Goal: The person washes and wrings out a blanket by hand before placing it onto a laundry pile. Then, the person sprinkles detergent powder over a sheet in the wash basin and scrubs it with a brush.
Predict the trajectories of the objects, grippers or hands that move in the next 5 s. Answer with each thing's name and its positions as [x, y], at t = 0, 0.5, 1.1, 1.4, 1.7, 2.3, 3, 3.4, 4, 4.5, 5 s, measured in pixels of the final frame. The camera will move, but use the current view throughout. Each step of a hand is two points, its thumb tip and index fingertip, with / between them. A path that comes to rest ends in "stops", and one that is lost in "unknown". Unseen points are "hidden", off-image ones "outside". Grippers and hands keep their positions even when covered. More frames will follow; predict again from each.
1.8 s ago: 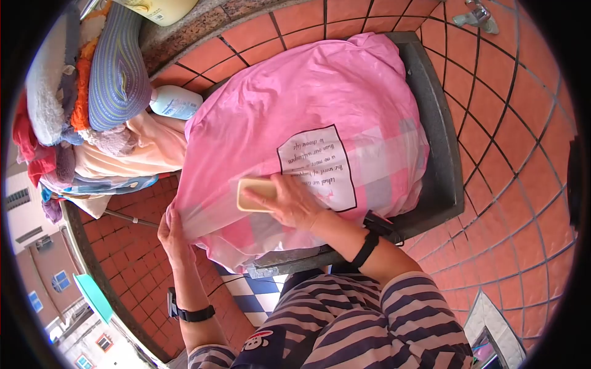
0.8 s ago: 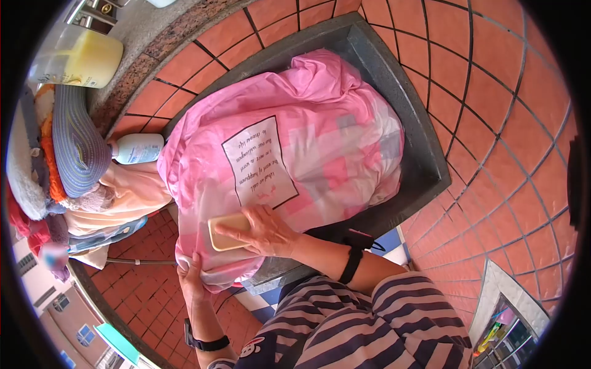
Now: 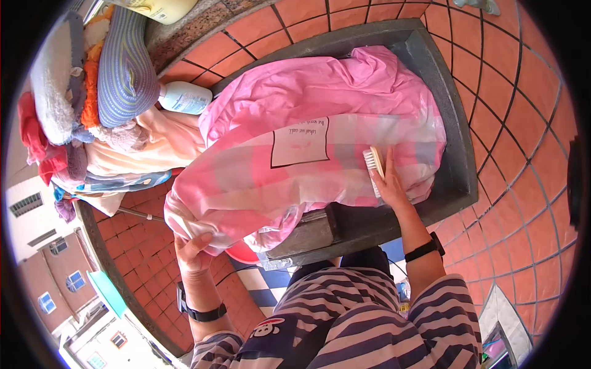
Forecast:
pink checkered sheet: [309, 148] [287, 143] [314, 136] [312, 137] [307, 128] [308, 135] [311, 140] [320, 139] [321, 148] stops
cream scrub brush: [375, 170] [445, 53] [271, 117] [284, 127] [293, 135] [288, 151] [307, 146] [271, 179] [295, 183] [272, 199] [260, 207]
left hand: [204, 235]/[194, 198] [158, 200]/[167, 169] [237, 159]/[233, 153] [222, 175]/[223, 168] [226, 190]/[238, 186] [240, 189]/[238, 185] [196, 216]/[210, 206] [206, 216]/[216, 205] [237, 242]/[245, 225] [232, 236]/[234, 225] [219, 239]/[224, 227]
right hand: [370, 170]/[392, 145] [431, 51]/[449, 36] [283, 131]/[270, 104] [377, 113]/[380, 106] [294, 129]/[302, 108] [290, 167]/[292, 132] [327, 152]/[311, 128] [292, 181]/[280, 152] [304, 192]/[295, 167] [290, 193]/[278, 171] [282, 198]/[266, 175]

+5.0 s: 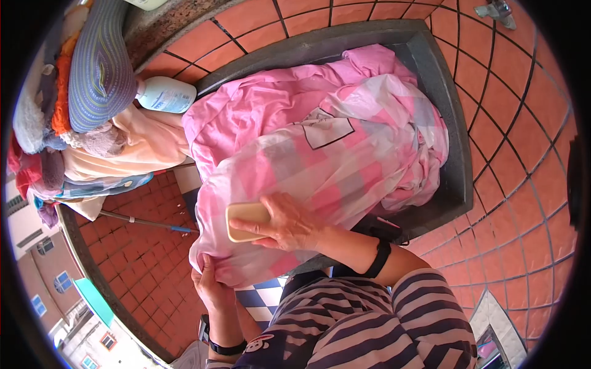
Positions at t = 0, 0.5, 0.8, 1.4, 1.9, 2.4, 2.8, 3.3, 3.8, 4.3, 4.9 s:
pink checkered sheet: [312, 155] [316, 156] [310, 164] [318, 158] [299, 167] [314, 150] [307, 151] [295, 153] [286, 164] [281, 164] [309, 165]
cream scrub brush: [249, 221] [266, 205] [383, 133] [379, 109] [410, 108] [295, 190] [384, 114] [382, 123] [305, 99] [276, 92] [410, 166]
left hand: [205, 255]/[210, 241] [219, 246]/[244, 235] [220, 271]/[215, 248] [192, 291]/[191, 261] [95, 257]/[107, 226] [240, 193]/[216, 183] [212, 201]/[213, 204] [229, 248]/[225, 233] [249, 274]/[238, 255] [238, 286]/[242, 287] [196, 289]/[200, 281]
right hand: [273, 210]/[257, 186] [273, 216]/[255, 195] [374, 143]/[370, 121] [366, 127]/[365, 100] [406, 119]/[406, 96] [302, 205]/[307, 172] [379, 124]/[375, 100] [377, 129]/[370, 107] [306, 117]/[287, 98] [282, 108]/[267, 85] [409, 157]/[419, 150]

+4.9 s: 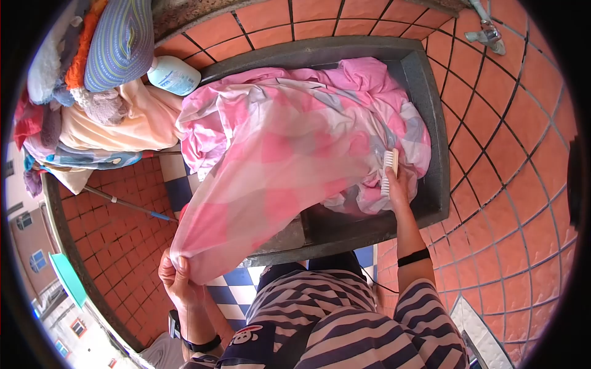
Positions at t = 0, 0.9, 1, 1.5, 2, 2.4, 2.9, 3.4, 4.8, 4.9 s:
pink checkered sheet: [300, 152] [313, 129] [310, 132] [302, 132] [305, 130] [308, 130] [310, 129] [297, 121] [290, 130] [291, 132]
cream scrub brush: [391, 172] [212, 180] [242, 161] [241, 150] [234, 149] [295, 111] [340, 99] [341, 103] [345, 111] [348, 109]
left hand: [180, 259]/[185, 252] [219, 173]/[213, 164] [201, 180]/[206, 174] [193, 182]/[201, 171] [199, 183]/[202, 175] [202, 181]/[212, 171] [182, 158]/[195, 147] [175, 108]/[187, 101] [147, 177]/[161, 155] [157, 170]/[171, 152]
right hand: [390, 163]/[401, 158] [227, 190]/[217, 154] [260, 163]/[247, 137] [262, 153]/[242, 134] [252, 153]/[234, 128] [301, 121]/[304, 92] [333, 114]/[344, 92] [333, 105]/[346, 94] [340, 119]/[331, 98] [338, 118]/[339, 93]

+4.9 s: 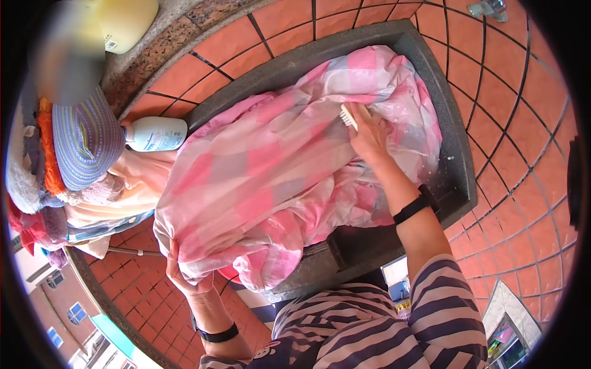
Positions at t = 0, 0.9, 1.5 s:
pink checkered sheet: [297, 166] [314, 158] [315, 168]
cream scrub brush: [353, 118] [376, 116] [365, 115]
left hand: [170, 244]/[178, 220] [335, 205]/[332, 190] [327, 280]/[332, 271]
right hand: [344, 130]/[338, 104] [374, 121]/[378, 99] [368, 130]/[353, 106]

